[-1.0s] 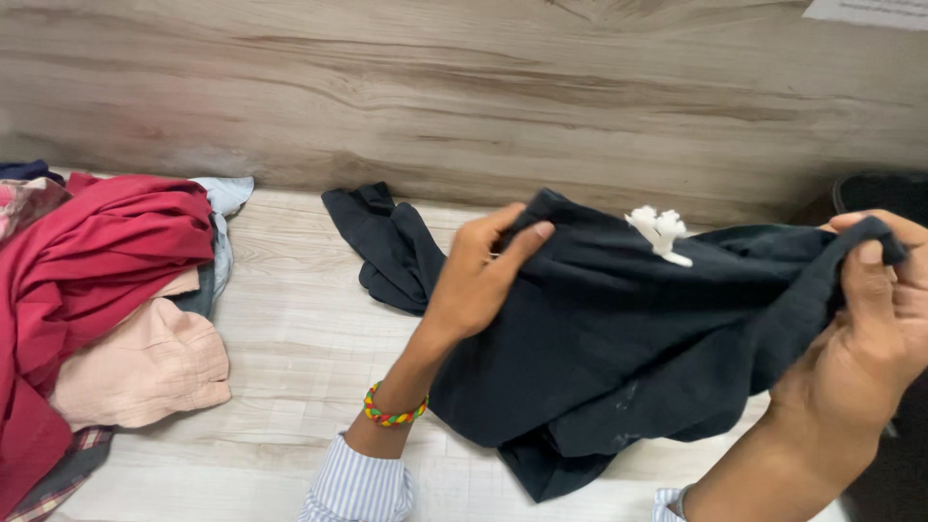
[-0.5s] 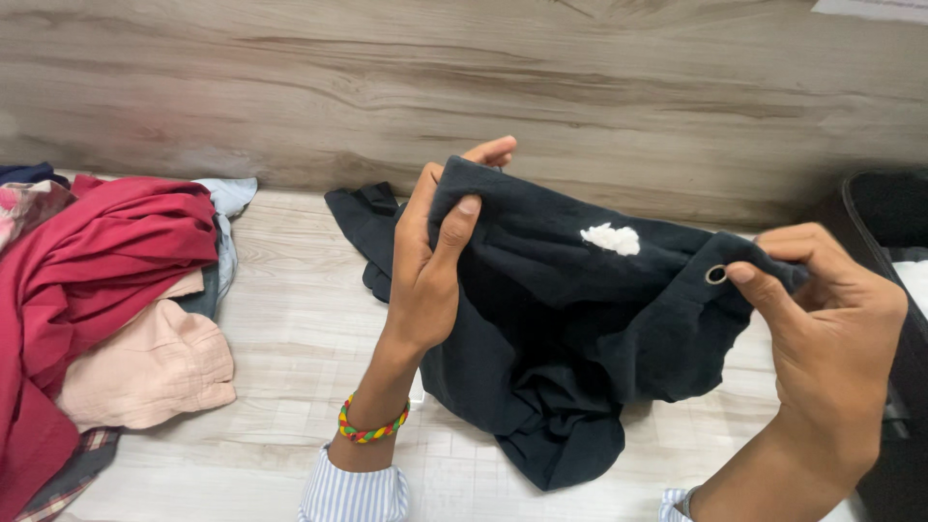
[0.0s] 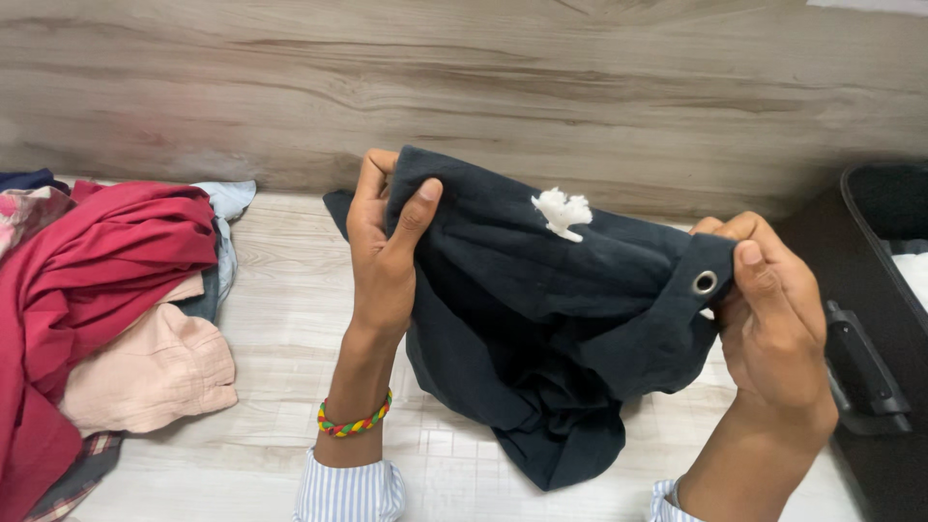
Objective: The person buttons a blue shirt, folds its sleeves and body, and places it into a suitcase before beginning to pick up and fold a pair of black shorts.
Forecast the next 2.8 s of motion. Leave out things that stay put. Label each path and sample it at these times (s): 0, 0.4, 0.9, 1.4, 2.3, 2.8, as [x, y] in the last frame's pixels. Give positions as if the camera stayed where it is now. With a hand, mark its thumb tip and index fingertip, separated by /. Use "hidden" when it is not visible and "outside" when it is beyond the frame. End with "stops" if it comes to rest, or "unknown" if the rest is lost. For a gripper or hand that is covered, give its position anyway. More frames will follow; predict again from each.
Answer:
black shorts with white drawstring: [548, 312] [517, 307] [506, 315] [512, 318] [531, 335] [560, 315]
left hand: [432, 182]/[421, 187] [386, 166]/[385, 145] [348, 158]/[344, 130] [337, 161]/[331, 153] [360, 169]/[348, 155] [460, 206]/[432, 151]
right hand: [753, 251]/[714, 282] [644, 320]/[667, 270] [689, 303]/[698, 314] [687, 268]/[711, 249] [701, 333]/[737, 315] [733, 228]/[713, 219]

